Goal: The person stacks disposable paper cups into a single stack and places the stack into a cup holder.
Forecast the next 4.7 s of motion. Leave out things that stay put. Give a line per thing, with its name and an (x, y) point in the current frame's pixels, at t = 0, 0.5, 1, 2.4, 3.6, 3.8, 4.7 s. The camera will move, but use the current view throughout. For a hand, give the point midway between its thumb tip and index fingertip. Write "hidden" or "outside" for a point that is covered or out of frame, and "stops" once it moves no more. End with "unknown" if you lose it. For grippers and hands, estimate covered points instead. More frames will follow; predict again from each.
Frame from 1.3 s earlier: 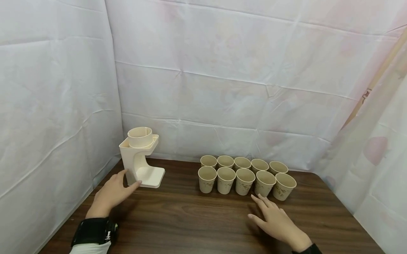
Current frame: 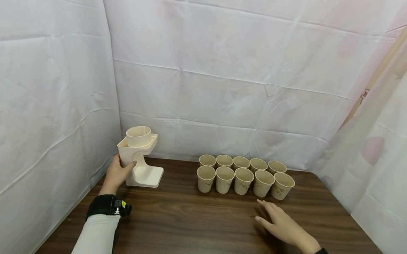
cream plastic cup holder: (136, 155) (141, 157) (148, 160) (157, 168) stops
left hand: (125, 158) (129, 160) (137, 162) (148, 171) (145, 182) (143, 187) (168, 203)

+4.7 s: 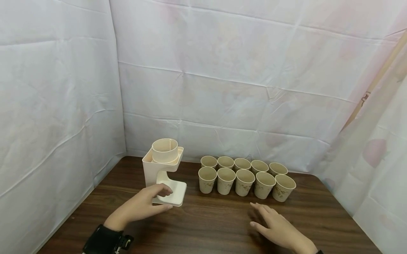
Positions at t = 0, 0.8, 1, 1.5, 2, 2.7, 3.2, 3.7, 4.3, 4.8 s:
left hand: (170, 202) (196, 210) (200, 211) (206, 216) (206, 219) (209, 223) (213, 227) (214, 230) (215, 231) (210, 223)

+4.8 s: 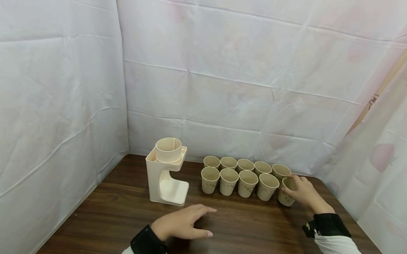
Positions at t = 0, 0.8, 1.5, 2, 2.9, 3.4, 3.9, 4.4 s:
tan paper cup: (289, 192) (287, 198) (269, 208) (254, 212) (236, 219) (233, 222) stops
left hand: (213, 224) (211, 216) (213, 214) (218, 214) (224, 218) (226, 220) (229, 223) (233, 223)
right hand: (286, 184) (282, 193) (262, 204) (248, 208) (230, 217) stops

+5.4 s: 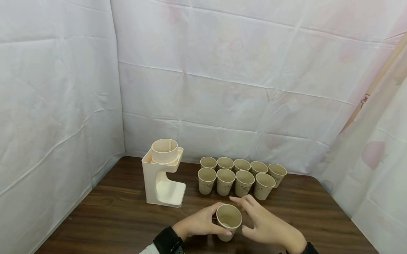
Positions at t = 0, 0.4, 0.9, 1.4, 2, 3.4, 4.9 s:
right hand: (237, 215) (240, 209) (247, 198) (259, 183) (263, 181) stops

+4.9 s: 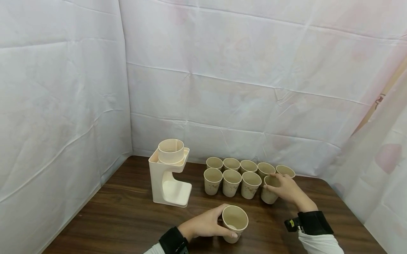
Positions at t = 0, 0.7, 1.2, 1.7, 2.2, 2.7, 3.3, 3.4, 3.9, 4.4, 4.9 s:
tan paper cup: (272, 190) (271, 186) (266, 191) (260, 195) (249, 202) (242, 209) (238, 214) (237, 215) (236, 217) stops
right hand: (268, 182) (268, 178) (264, 183) (258, 188) (246, 196) (235, 204) (231, 214) (230, 215) (228, 220) (227, 222) (228, 218)

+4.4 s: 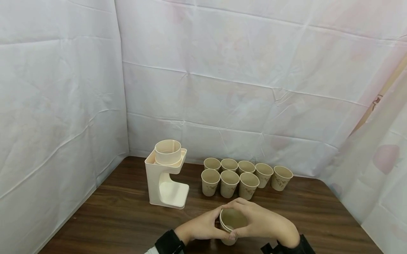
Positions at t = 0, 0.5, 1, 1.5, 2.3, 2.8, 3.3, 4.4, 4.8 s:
right hand: (225, 224) (226, 220) (235, 196) (246, 186) (246, 181) stops

